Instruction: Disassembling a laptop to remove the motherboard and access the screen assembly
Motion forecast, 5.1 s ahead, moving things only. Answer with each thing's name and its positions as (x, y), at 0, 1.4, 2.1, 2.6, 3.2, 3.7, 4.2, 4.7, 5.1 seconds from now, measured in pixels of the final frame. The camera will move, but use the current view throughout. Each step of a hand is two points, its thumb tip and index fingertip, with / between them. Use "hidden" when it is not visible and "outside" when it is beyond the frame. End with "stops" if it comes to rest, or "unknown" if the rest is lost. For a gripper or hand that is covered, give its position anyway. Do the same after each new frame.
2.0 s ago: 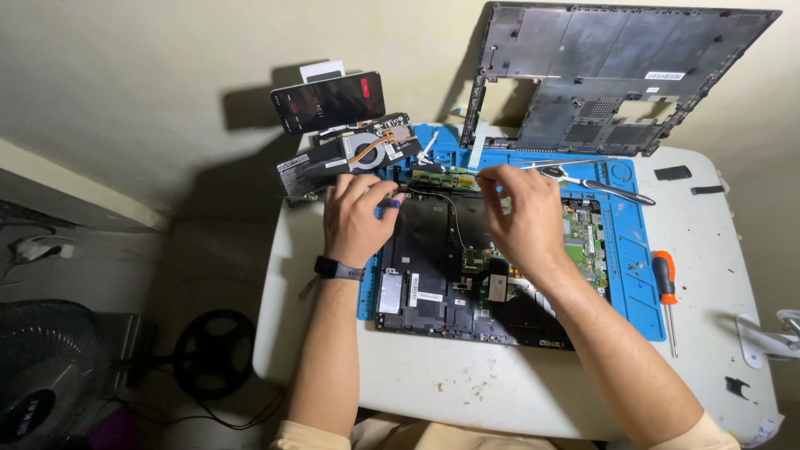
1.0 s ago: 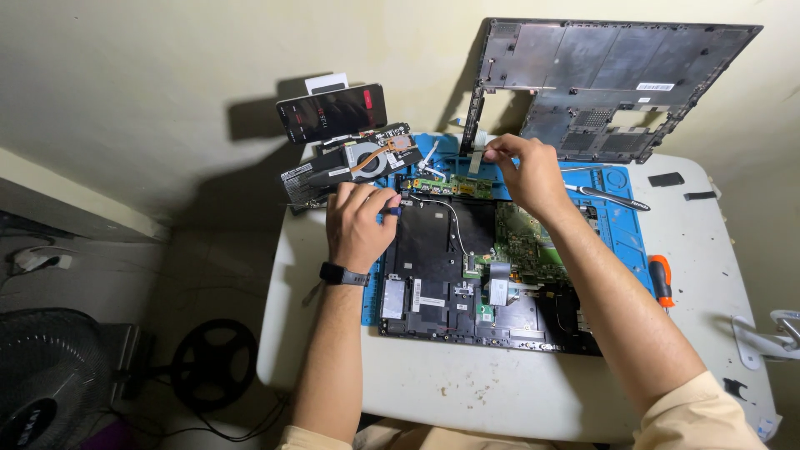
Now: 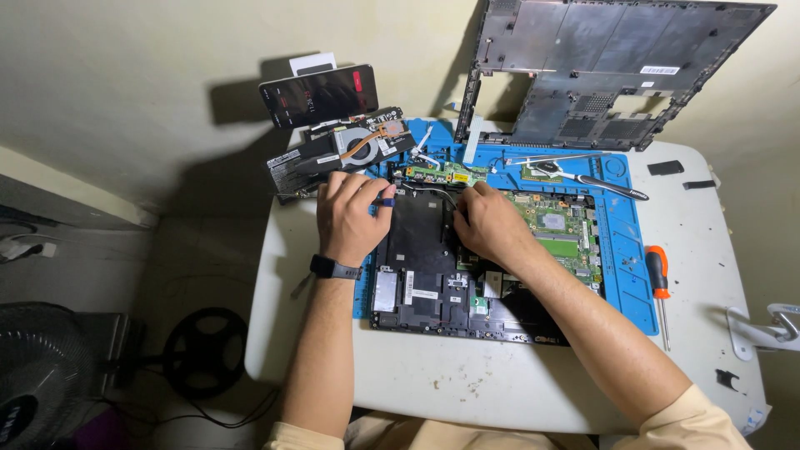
right hand: (454, 220)/(467, 215) (429, 174)/(438, 170) (468, 171)/(474, 170) (573, 205)/(574, 195) stops

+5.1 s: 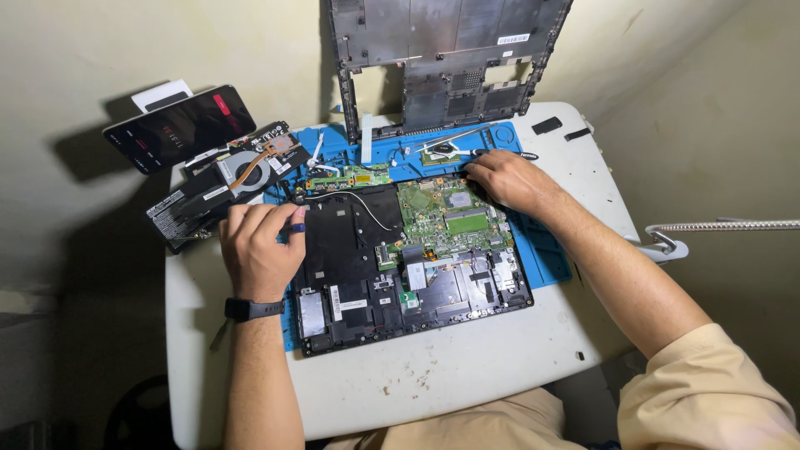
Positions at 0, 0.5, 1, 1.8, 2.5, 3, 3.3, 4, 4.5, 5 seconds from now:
right hand: (469, 178)/(468, 170) (471, 177)/(473, 167) (473, 174)/(473, 173) (467, 169)/(463, 162) (430, 181)/(428, 177) (437, 179)/(430, 177) (437, 180)/(428, 178) (438, 182)/(428, 180) (437, 184)/(430, 180) (432, 185)/(427, 178)

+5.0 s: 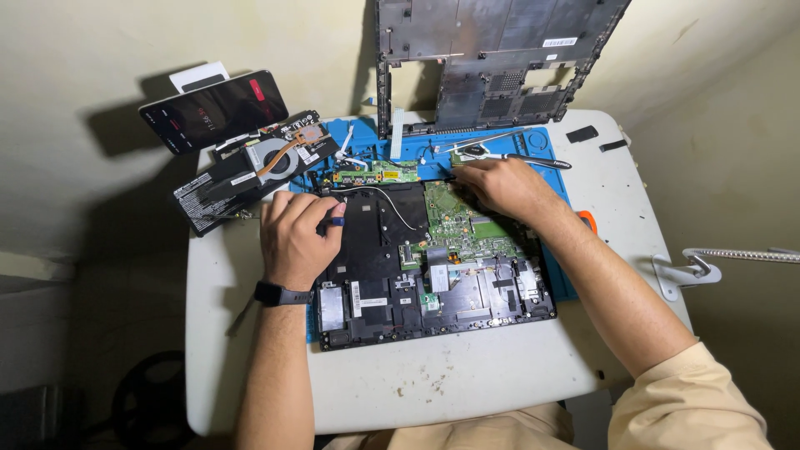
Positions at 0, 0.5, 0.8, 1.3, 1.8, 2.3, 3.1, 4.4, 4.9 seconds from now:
blue-capped precision screwdriver: (332, 222) (334, 222) (334, 222) (335, 222) (335, 222) (338, 223) (339, 223) (341, 232) (349, 238)
black display cable: (452, 176) (447, 182) (446, 183) (458, 151) (518, 157) (558, 159) (532, 176) (515, 198) (515, 198)
left hand: (339, 205)/(334, 205) (342, 206)/(336, 206) (343, 207)/(337, 207) (343, 208)/(337, 207) (344, 206)/(340, 206) (347, 208)/(343, 208) (348, 207)/(344, 209) (414, 269)/(416, 243) (413, 272)/(423, 235)
right hand: (463, 186)/(459, 179) (452, 183)/(452, 180) (451, 181)/(452, 181) (470, 156)/(471, 154) (522, 146)/(516, 151) (565, 147)/(554, 153) (531, 177)/(541, 172) (497, 238)/(524, 203) (540, 193)/(542, 187)

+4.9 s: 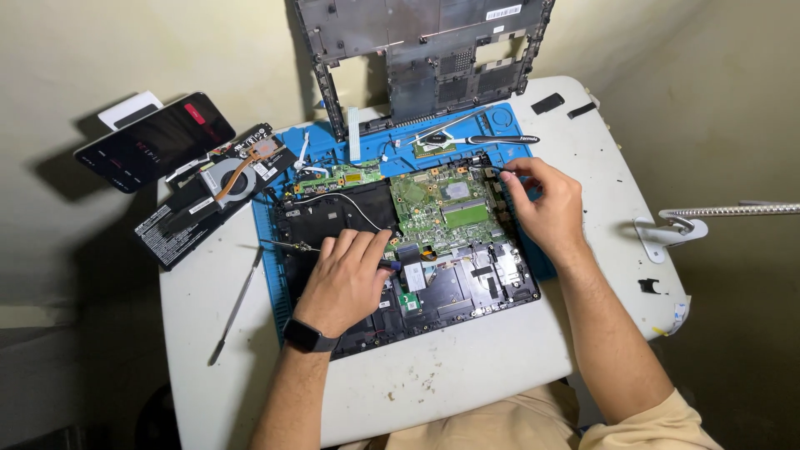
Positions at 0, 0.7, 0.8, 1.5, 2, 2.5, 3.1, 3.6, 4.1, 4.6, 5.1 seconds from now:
green laptop motherboard: (448, 210) (451, 211) (451, 211) (427, 214) (460, 227) (585, 167) (607, 172) (595, 182) (606, 181) stops
blue-capped precision screwdriver: (312, 250) (321, 256) (322, 257) (336, 273) (309, 261) (302, 256) (299, 255) (297, 255) (296, 254) (295, 255) (303, 292)
left hand: (385, 274)/(388, 236) (385, 275)/(391, 238) (386, 277)/(393, 240) (329, 280)/(354, 239) (348, 279)/(377, 237) (382, 289)/(374, 231) (382, 290)/(375, 233) (379, 288)/(372, 241) (378, 285)/(371, 245) (378, 286)/(372, 250) (396, 323)/(372, 313)
right hand: (503, 174)/(504, 168) (509, 186)/(511, 179) (510, 185)/(512, 178) (502, 189)/(501, 191) (529, 235)/(514, 242) (607, 225)/(611, 224) (626, 220)/(634, 221) (622, 229)/(624, 226) (634, 234)/(631, 231) (625, 252)/(621, 237) (482, 320)/(490, 306)

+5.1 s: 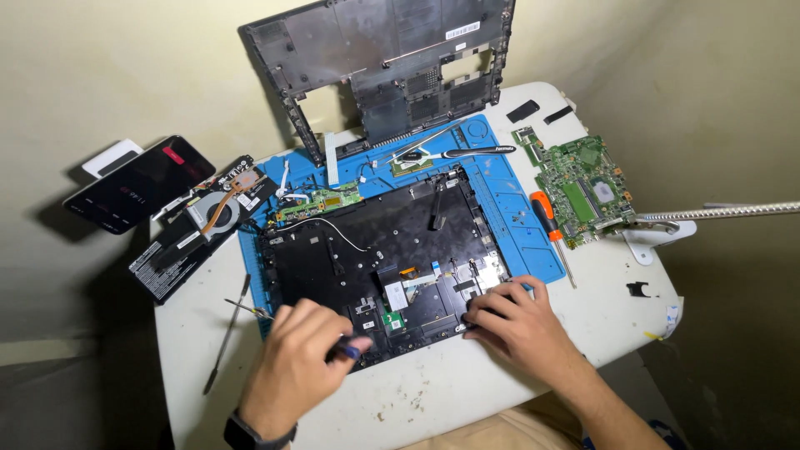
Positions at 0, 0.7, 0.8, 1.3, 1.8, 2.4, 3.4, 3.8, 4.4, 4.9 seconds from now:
black laptop keyboard chassis: (382, 269) (383, 271) (381, 268) (363, 217) (368, 165) (380, 185) (376, 277) (375, 280) (373, 283) (361, 289)
blue-capped precision screwdriver: (278, 320) (265, 373) (253, 367) (196, 301) (174, 213) (182, 256) (297, 395) (298, 389) (295, 394) (242, 400)
black display cable: (436, 207) (436, 207) (436, 207) (436, 207) (436, 207) (436, 207) (436, 207) (414, 211) (445, 168) (442, 160)
left hand: (371, 344)/(348, 335) (341, 348)/(360, 329) (329, 332)/(355, 319) (334, 241)/(314, 227) (297, 154)/(279, 137) (309, 195)/(299, 180) (361, 366)/(372, 356) (356, 362)/(372, 359) (344, 382)/(371, 361) (347, 350)/(352, 339)
right hand: (462, 334)/(469, 319) (519, 347)/(554, 267) (568, 290)/(569, 229) (475, 169)/(465, 161) (466, 170)/(461, 156) (470, 171)/(464, 168) (491, 208)/(463, 189) (448, 196)/(436, 187) (454, 168)/(458, 167) (461, 158)/(455, 150)

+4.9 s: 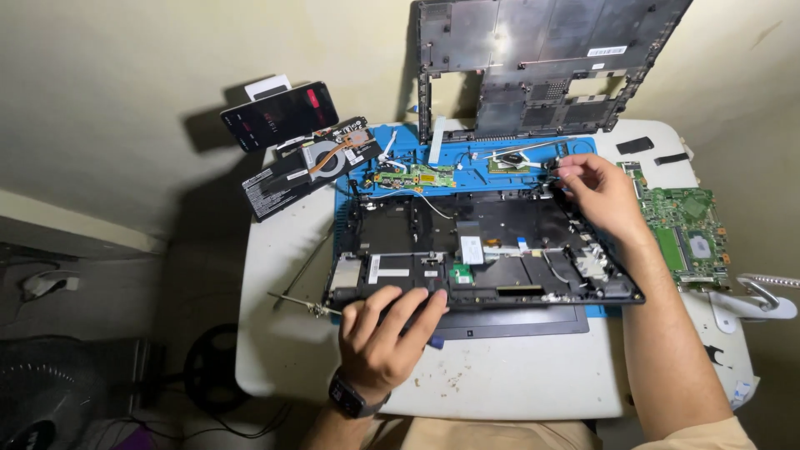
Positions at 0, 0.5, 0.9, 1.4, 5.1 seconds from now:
black laptop keyboard chassis: (470, 254) (472, 155) (470, 154) (480, 175) (211, 262)
blue-capped precision screwdriver: (340, 314) (373, 141) (313, 170) (317, 219) hidden
left hand: (436, 304)/(443, 296) (396, 127)/(353, 93) (335, 150)/(328, 160) (355, 193)/(347, 191) (35, 447)/outside
right hand: (564, 174)/(560, 165) (559, 184)/(559, 179) (557, 180)/(557, 180) (565, 188)/(566, 179) (471, 150)/(458, 137)

